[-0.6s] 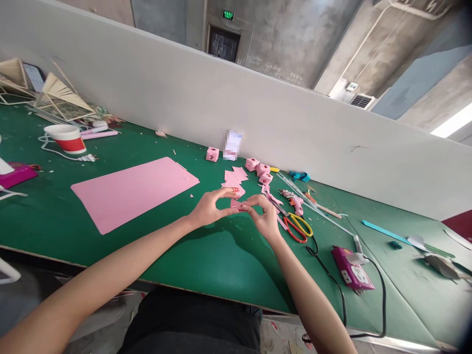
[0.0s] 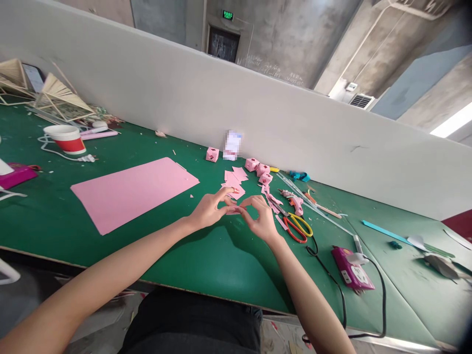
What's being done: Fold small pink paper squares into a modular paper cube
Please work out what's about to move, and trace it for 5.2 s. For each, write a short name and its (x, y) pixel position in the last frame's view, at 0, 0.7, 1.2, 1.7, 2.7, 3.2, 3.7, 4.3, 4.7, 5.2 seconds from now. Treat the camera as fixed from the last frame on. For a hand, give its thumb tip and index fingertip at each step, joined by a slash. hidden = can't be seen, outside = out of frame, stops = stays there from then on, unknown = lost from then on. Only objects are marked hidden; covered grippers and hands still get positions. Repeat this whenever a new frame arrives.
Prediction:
folded pink paper module: (236, 209) (235, 205) (238, 209) (236, 208) (234, 213) (229, 209) (228, 215) stops
left hand: (238, 208)/(237, 193) (236, 203)/(231, 184) (237, 205)/(233, 188) (239, 204)/(231, 185) (237, 206)/(231, 191) (234, 205)/(233, 195) (233, 230)/(236, 199) stops
right hand: (239, 208)/(240, 210) (243, 204)/(242, 208) (241, 206)/(239, 210) (241, 203)/(239, 204) (238, 204)/(236, 207) (237, 208)/(233, 200) (236, 210)/(229, 206) (235, 222)/(229, 201) (235, 227)/(218, 209) (231, 219)/(221, 216)

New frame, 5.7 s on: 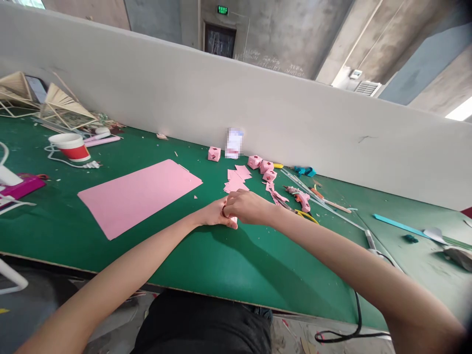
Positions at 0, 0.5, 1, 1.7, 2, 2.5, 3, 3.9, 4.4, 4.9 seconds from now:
folded pink paper module: (233, 220) (239, 208) (235, 211) (234, 219) (232, 217) (231, 215) (232, 215) (230, 216) (229, 211) (227, 208)
left hand: (238, 228)/(240, 211) (242, 206)/(236, 190) (237, 203)/(226, 191) (240, 207)/(229, 192) (238, 204)/(226, 189) (237, 203)/(225, 187) (238, 205)/(229, 189) (237, 208)/(233, 189) (231, 203)/(225, 188) (229, 200)/(223, 185)
right hand: (232, 215)/(229, 221) (246, 200)/(243, 202) (238, 203)/(236, 204) (239, 208)/(238, 213) stops

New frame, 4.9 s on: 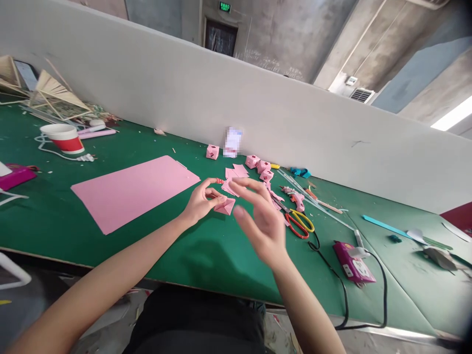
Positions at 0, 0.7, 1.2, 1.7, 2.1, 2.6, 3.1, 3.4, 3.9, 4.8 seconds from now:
folded pink paper module: (225, 206) (227, 210) (230, 207) (230, 205) (230, 212) (235, 209) (236, 213) (234, 213) (234, 212) (234, 208)
left hand: (227, 198)/(221, 183) (231, 200)/(224, 181) (233, 201)/(225, 184) (231, 200)/(221, 185) (234, 207)/(225, 189) (235, 205)/(229, 212) (234, 210)/(218, 224) (232, 207)/(217, 222) (230, 203)/(215, 217) (233, 205)/(223, 218)
right hand: (239, 202)/(231, 186) (232, 201)/(231, 204) (237, 200)/(236, 204) (237, 198)/(238, 202) (229, 203)/(228, 206) (237, 197)/(236, 201) (235, 200)/(236, 205) (232, 200)/(230, 206) (235, 199)/(237, 209) (236, 199)/(237, 207)

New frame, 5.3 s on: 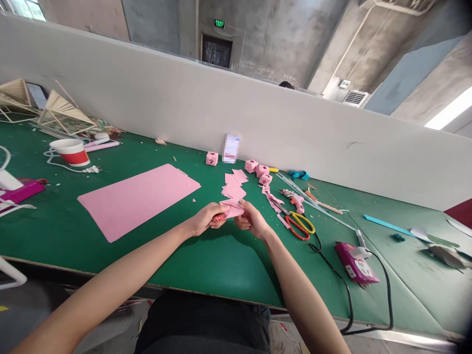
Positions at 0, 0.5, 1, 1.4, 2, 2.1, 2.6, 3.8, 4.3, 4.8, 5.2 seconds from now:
folded pink paper module: (232, 208) (232, 207) (232, 206) (231, 205) (227, 200) (227, 201) (228, 200) (227, 203) (229, 203) (224, 202) (228, 206)

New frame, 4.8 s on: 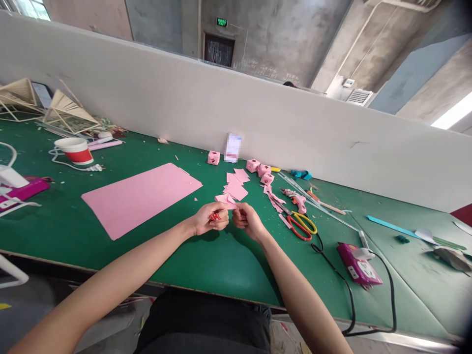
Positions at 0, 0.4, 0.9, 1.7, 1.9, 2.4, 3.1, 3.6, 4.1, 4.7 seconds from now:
folded pink paper module: (226, 202) (229, 206) (230, 202) (229, 203) (227, 202) (228, 201) (229, 202) (232, 205) (231, 199) (231, 213)
left hand: (231, 207)/(211, 217) (231, 209)/(210, 218) (233, 204)/(217, 218) (236, 207)/(225, 221) (235, 208)/(220, 220) (236, 205)/(223, 222) (236, 207)/(224, 221) (237, 207)/(226, 219) (229, 198)/(231, 188) (228, 203)/(238, 203)
right hand: (234, 203)/(242, 216) (235, 202)/(244, 215) (235, 200)/(240, 213) (236, 200)/(240, 213) (234, 200)/(238, 213) (236, 199)/(239, 213) (236, 199)/(240, 213) (240, 198)/(244, 210) (238, 196)/(239, 211) (232, 227)/(238, 188)

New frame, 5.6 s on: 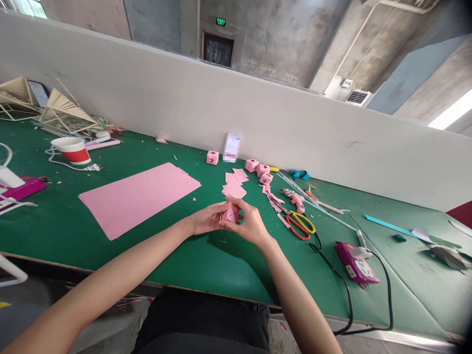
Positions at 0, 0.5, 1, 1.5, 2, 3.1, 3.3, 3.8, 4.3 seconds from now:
folded pink paper module: (229, 214) (236, 209) (241, 212) stops
small pink paper square: hidden (232, 190) (232, 190) (231, 192) (232, 202) (227, 203) (229, 201) (232, 198) (233, 201)
left hand: (231, 204)/(236, 208) (229, 197)/(238, 206) (219, 191)/(219, 193) (225, 201)/(225, 199) (230, 202)/(225, 195) (231, 207)/(229, 194) (228, 206)/(229, 193) (229, 202)/(226, 189) (225, 197)/(221, 187)
right hand: (222, 222)/(224, 198) (226, 219)/(231, 195) (236, 220)/(241, 198) (240, 214)/(242, 197) (232, 211)/(233, 194) (234, 202)/(234, 200) (236, 200)/(236, 201) stops

